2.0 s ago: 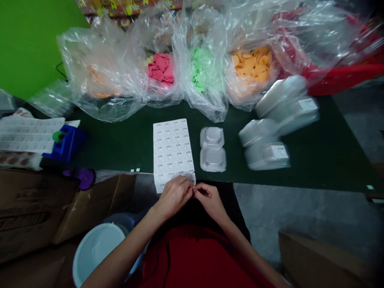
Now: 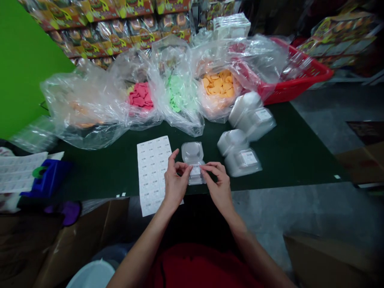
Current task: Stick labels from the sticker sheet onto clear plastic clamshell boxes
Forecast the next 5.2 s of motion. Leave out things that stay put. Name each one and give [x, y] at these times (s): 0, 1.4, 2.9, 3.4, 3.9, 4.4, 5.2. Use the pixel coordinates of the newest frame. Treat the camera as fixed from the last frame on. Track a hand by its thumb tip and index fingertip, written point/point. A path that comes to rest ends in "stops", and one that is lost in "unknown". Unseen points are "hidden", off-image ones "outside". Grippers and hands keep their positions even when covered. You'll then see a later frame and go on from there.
clear plastic clamshell box: [194, 162] [202, 167] [239, 151] stops
small white label: [195, 171] [209, 174] [249, 158] stops
small white label: hidden hidden hidden [156, 198] [188, 209] [202, 178] [204, 177]
left hand: [192, 166]/[178, 151] [178, 178]/[184, 173] [169, 209]/[173, 208] [151, 196]/[153, 200] [183, 215]/[185, 207] [195, 174]/[196, 177] [202, 173]/[200, 164]
right hand: [203, 171]/[199, 168] [195, 183]/[206, 161] [171, 208]/[170, 208] [173, 205]/[171, 206] [187, 205]/[191, 208] [221, 182]/[219, 173] [209, 177]/[205, 172]

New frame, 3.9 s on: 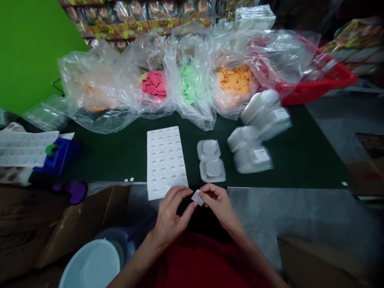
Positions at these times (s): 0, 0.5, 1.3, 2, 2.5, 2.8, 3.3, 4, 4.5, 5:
clear plastic clamshell box: [211, 160] [211, 160] [211, 160] [210, 157] [222, 156] [251, 147] stops
small white label: [197, 197] [214, 168] [215, 168] [216, 166] [232, 166] [244, 161] [262, 155] stops
small white label: hidden hidden hidden hidden hidden hidden hidden hidden [163, 192] [178, 191]
left hand: [193, 202]/[195, 194] [208, 163]/[208, 167] [213, 164]/[211, 155] [191, 171]/[190, 165] [199, 166]/[200, 161] [191, 168]/[193, 164] [162, 186]/[163, 187] [155, 189]/[157, 191] [162, 192]/[165, 194] [172, 200]/[177, 198]
right hand: [197, 193]/[200, 196] [234, 174]/[231, 166] [219, 168]/[215, 164] [203, 173]/[218, 153] [216, 173]/[236, 148] [245, 158]/[257, 140] [179, 209]/[176, 206] [167, 195]/[167, 195] [166, 194]/[166, 195] [178, 191]/[176, 192]

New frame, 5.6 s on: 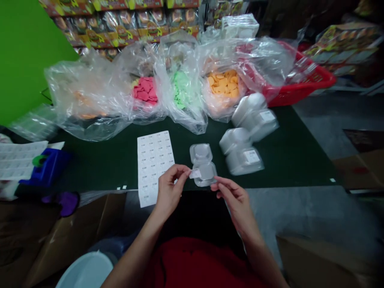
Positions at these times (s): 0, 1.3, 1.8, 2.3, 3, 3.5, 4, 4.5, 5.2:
clear plastic clamshell box: [203, 164] [203, 164] [203, 163] [229, 151] [242, 150] stops
small white label: [195, 173] [206, 171] [208, 171] [239, 168] [253, 157] stops
small white label: hidden hidden hidden hidden hidden hidden [143, 201] [143, 200] [164, 191]
left hand: [189, 172]/[190, 175] [198, 166]/[190, 153] unknown
right hand: [218, 183]/[215, 178] [212, 173]/[208, 169] [196, 178]/[208, 158] [225, 174]/[236, 152] [178, 215]/[178, 215] [147, 207]/[149, 204] [149, 203]/[149, 205] [151, 204]/[157, 217] [166, 190]/[169, 193]

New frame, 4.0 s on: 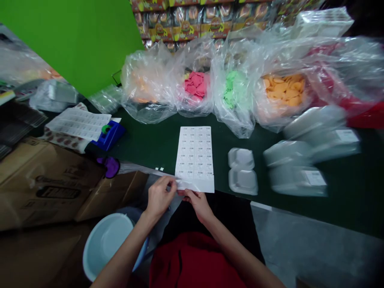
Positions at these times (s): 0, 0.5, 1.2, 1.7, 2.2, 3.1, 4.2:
small white label: [178, 184] [182, 182] [206, 181] [219, 182] [245, 191] [260, 172] [247, 175]
left hand: [172, 181]/[175, 183] [181, 182]/[184, 182] [201, 188]/[207, 186] [207, 174]/[208, 170] [243, 184]/[237, 183] [256, 165]/[250, 167] [228, 168]/[227, 161]
right hand: [184, 187]/[180, 189] [191, 188]/[193, 202] [209, 180]/[209, 183] [223, 185]/[228, 190] [249, 193]/[253, 200] [282, 185]/[277, 185] [233, 179]/[251, 163]

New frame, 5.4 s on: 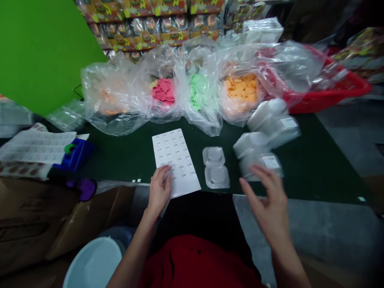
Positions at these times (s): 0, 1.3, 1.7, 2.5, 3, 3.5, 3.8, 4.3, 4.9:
clear plastic clamshell box: [215, 166] [215, 166] [215, 166] [215, 166] [215, 166] [214, 166] [215, 165] [257, 154] [258, 154]
small white label: hidden [171, 171] [201, 190] [220, 173] [218, 174] [216, 173] [221, 174] [242, 169] [269, 162]
left hand: [170, 175]/[172, 169] [167, 173]/[170, 175] [196, 203]/[203, 198] [216, 169]/[215, 157] [216, 170]/[216, 160] [199, 171]/[195, 162] [190, 176]/[188, 170] [189, 175]/[188, 171] [172, 188]/[176, 185]
right hand: [240, 180]/[244, 166] [183, 196]/[184, 202] [201, 191]/[203, 195] [240, 185]/[236, 181] [225, 180]/[218, 174] [205, 181]/[218, 160] [206, 183]/[223, 159] [251, 168]/[264, 147] [188, 210]/[186, 204]

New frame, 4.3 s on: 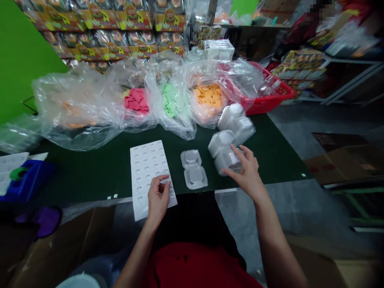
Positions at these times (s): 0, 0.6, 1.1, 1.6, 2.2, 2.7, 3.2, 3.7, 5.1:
clear plastic clamshell box: [193, 168] [193, 168] [193, 168] [193, 168] [193, 168] [193, 168] [193, 168] [193, 168] [202, 164]
small white label: [216, 167] [236, 157] stops
small white label: hidden hidden hidden hidden [140, 187] [174, 196] [194, 176] [197, 175] [208, 172]
left hand: [169, 181]/[168, 178] [153, 197]/[157, 194] [147, 208]/[151, 204] [150, 205]/[154, 203] [135, 188]/[138, 189] [168, 202]/[167, 189] [189, 173]/[190, 176] [193, 171]/[190, 157] [178, 175]/[179, 171]
right hand: [223, 165]/[230, 145] [171, 216]/[170, 211] [152, 206]/[153, 198] [156, 205]/[157, 198] [159, 203]/[158, 206] [174, 198]/[178, 201] [214, 183]/[211, 179] [213, 180]/[209, 177] [195, 179]/[209, 155]

